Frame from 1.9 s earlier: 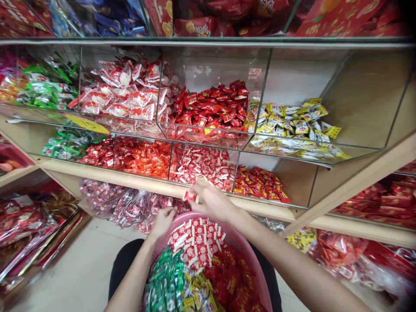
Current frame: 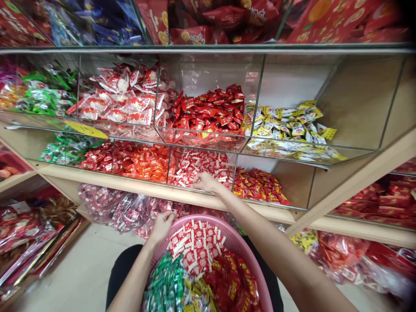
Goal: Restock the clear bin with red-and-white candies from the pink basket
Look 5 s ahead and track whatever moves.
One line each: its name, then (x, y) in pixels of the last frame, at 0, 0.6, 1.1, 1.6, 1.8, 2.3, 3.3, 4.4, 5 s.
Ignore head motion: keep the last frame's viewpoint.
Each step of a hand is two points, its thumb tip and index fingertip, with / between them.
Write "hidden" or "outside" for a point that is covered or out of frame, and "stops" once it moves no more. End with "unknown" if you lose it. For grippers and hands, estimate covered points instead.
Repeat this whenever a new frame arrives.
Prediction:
red-and-white wrapped candy: hidden hidden (197, 183) (190, 189) (200, 225) (210, 226) hidden hidden hidden
red-and-white wrapped candy: hidden hidden hidden hidden hidden hidden hidden (193, 183) (199, 220)
right hand: (193, 187)/(194, 187) (188, 186)/(195, 188) (195, 187)/(200, 189) (190, 199)/(191, 189) (199, 230)/(199, 223) (210, 227)/(207, 225) (191, 188)/(190, 186) (189, 188)/(194, 189) (204, 218)/(202, 216)

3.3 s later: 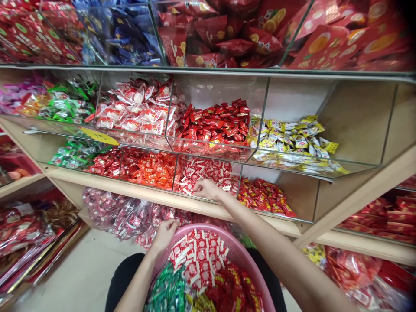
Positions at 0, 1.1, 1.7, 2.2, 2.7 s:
red-and-white wrapped candy: hidden (197, 191) (205, 230) (216, 238) (211, 235)
right hand: (195, 196)/(194, 194) (193, 196)/(199, 197) (210, 227)/(208, 225) (218, 235)/(216, 235) (211, 235)/(209, 234)

